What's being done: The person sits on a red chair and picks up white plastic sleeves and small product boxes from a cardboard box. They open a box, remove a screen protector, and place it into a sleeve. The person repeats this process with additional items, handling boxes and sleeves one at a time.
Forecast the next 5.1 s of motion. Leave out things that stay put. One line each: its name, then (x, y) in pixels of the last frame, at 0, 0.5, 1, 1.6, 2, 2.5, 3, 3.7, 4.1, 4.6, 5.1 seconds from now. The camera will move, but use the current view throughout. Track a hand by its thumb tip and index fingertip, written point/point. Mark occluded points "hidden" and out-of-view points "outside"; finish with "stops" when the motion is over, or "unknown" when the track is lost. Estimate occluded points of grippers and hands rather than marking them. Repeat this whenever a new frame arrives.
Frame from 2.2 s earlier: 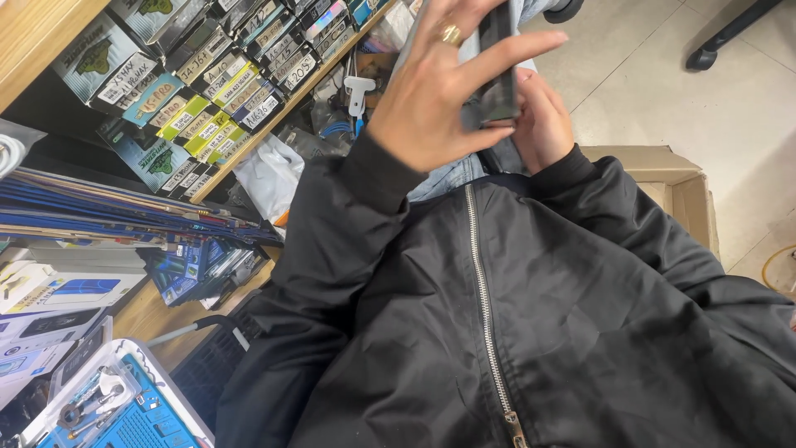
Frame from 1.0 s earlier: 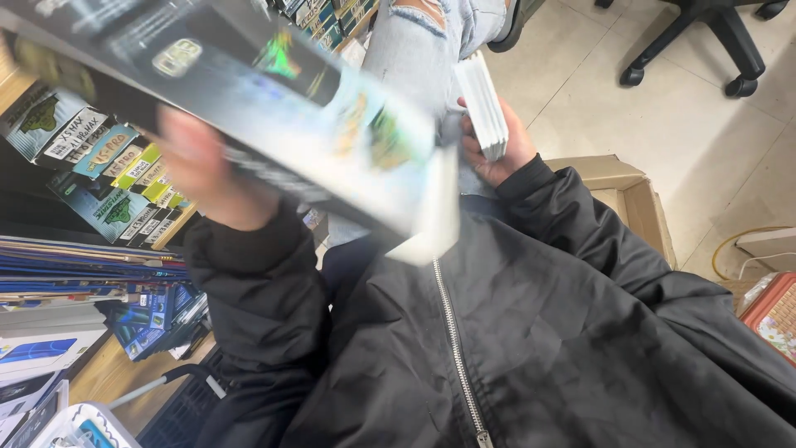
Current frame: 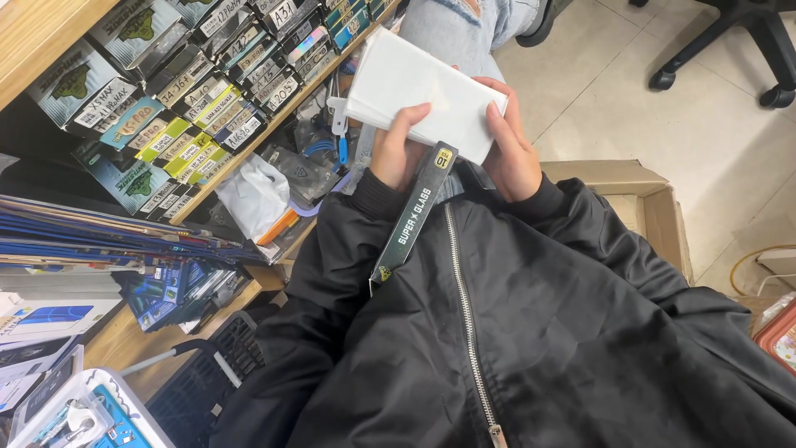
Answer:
black Super X Glass product box: (413, 217) (410, 220) (512, 126) (645, 223) (639, 250) hidden hidden hidden hidden hidden hidden
stack of white plastic sleeves: (425, 96) (382, 93) (371, 97) (379, 99) (382, 100) (391, 98) (400, 111) (432, 149) (427, 163) (420, 156) (425, 161)
left hand: (431, 92)/(423, 74) (369, 86)/(381, 56) (357, 94)/(367, 55) (369, 96)/(373, 57) (370, 95)/(373, 56) (378, 102)/(387, 61) (409, 127)/(390, 64) (390, 135)/(438, 110) (431, 172)/(457, 143) (412, 151)/(457, 151) (431, 159)/(428, 123)
right hand: (495, 101)/(479, 78) (440, 178)/(423, 143) (568, 132)/(573, 102) (655, 243)/(643, 254) (642, 273)/(636, 283) (609, 133)/(597, 132) (448, 106)/(436, 94) (467, 113)/(455, 85) (457, 126)/(447, 89) (470, 109)/(473, 115) (474, 105)/(475, 114)

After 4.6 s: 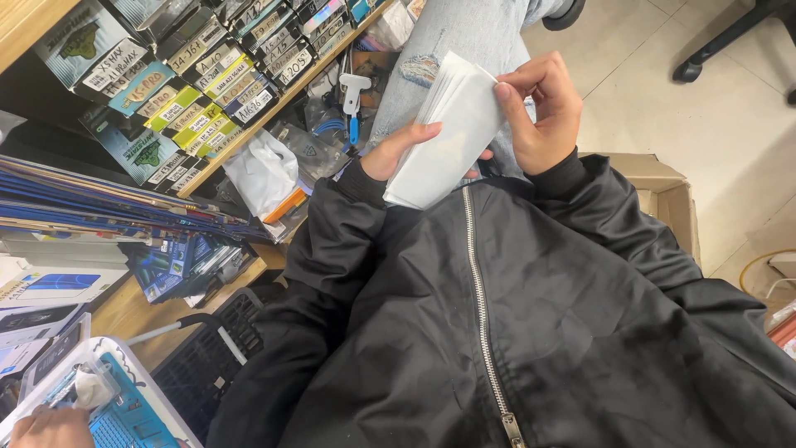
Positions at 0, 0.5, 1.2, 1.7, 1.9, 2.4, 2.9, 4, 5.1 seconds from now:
stack of white plastic sleeves: (445, 131) (449, 137) (450, 121) (455, 128) (455, 128) (456, 129) (455, 130) (469, 129) (453, 149)
black screen protector with gold logo: hidden hidden hidden hidden hidden hidden hidden (586, 40) (507, 76)
left hand: (439, 123)/(483, 127) (456, 134)/(453, 97) (424, 95)/(397, 34) (466, 137)/(473, 118) (462, 136)/(468, 120) (461, 137)/(469, 120) (468, 157)/(467, 117) (465, 142)/(475, 130) (455, 131)/(465, 130)
right hand: (503, 81)/(505, 89) (507, 77)/(506, 88) (531, 63)/(529, 62) (511, 79)/(501, 75) (508, 80)/(502, 73) (507, 82)/(498, 74) (509, 77)/(520, 112) (644, 26)/(622, 70) (551, 58)/(537, 71)

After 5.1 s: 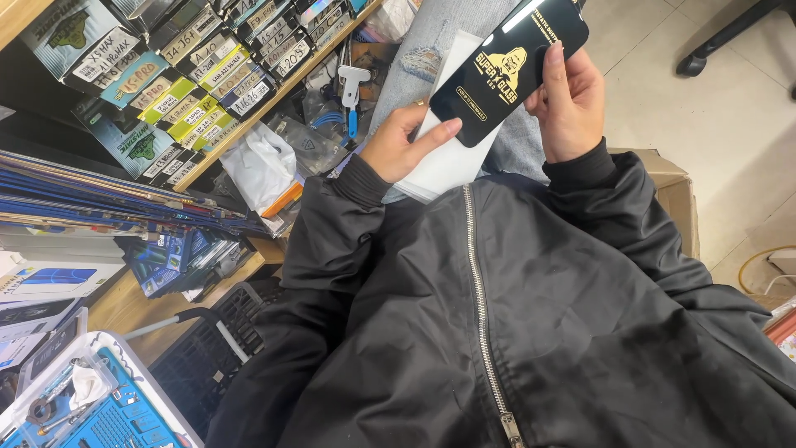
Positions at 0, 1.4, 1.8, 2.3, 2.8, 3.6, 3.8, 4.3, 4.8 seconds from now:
stack of white plastic sleeves: (453, 143) (450, 138) (442, 125) (452, 136) (448, 131) (449, 132) (448, 126) (451, 128) (444, 124)
black screen protector with gold logo: (509, 67) (499, 60) (478, 38) (505, 65) (502, 63) (498, 58) (487, 42) (498, 52) (479, 35)
left hand: (455, 124)/(465, 123) (449, 116)/(460, 112) (438, 103)/(451, 101) (452, 121)/(460, 120) (452, 117)/(439, 136) (449, 114)/(449, 128) (444, 103)/(446, 119) (447, 110)/(445, 126) (436, 100)/(447, 107)
right hand: (555, 49)/(539, 62) (564, 51)/outside (481, 121)/(456, 85) (551, 57)/(560, 1) (482, 121)/(457, 79) (522, 77)/(514, 28) (488, 114)/(462, 76) (547, 59)/(559, 3) (484, 120)/(455, 87)

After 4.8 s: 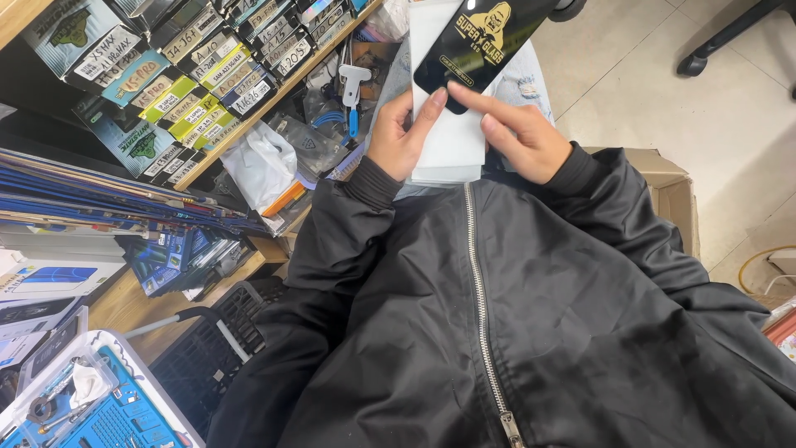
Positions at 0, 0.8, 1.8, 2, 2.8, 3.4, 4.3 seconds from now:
black screen protector with gold logo: (484, 32) (504, 49) (488, 32) (487, 33) (507, 53) (507, 61) (503, 84)
left hand: (441, 98)/(451, 105) (451, 108)/(446, 126) (441, 96)/(438, 121) (442, 97)/(440, 119) (452, 110)/(442, 130) (456, 114)/(449, 129) (462, 133)/(463, 118)
right hand: (488, 118)/(459, 85) (550, 58)/(567, 3) (481, 123)/(452, 109) (483, 121)/(461, 100) (471, 126)/(451, 78) (528, 62)/(544, 4) (518, 72)/(518, 76)

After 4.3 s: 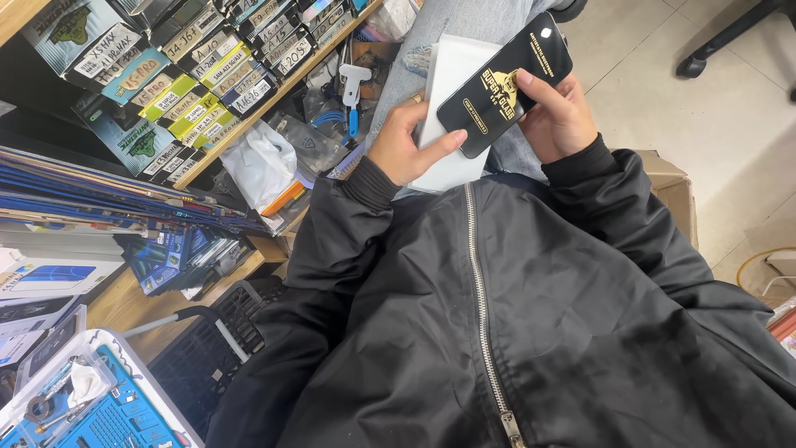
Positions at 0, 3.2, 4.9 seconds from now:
black screen protector with gold logo: (504, 85) (544, 21) (541, 35)
left hand: (463, 133)/(464, 118) (460, 112)/(461, 110) (457, 109)/(461, 111)
right hand: (518, 72)/(519, 77) outside outside/(571, 16)

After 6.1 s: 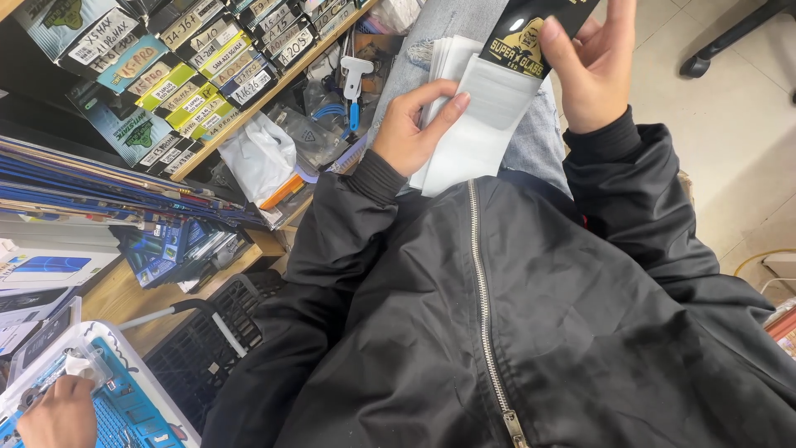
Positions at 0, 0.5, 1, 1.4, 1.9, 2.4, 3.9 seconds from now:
black screen protector with gold logo: (524, 45) (509, 61) (496, 77) (493, 83) (488, 93) (485, 102) hidden
right hand: (540, 24)/outside (501, 88)/outside (501, 83)/(543, 23) (496, 87)/(529, 17) (496, 83)/(518, 39) (495, 85)/(513, 50) (508, 90)/(508, 72)

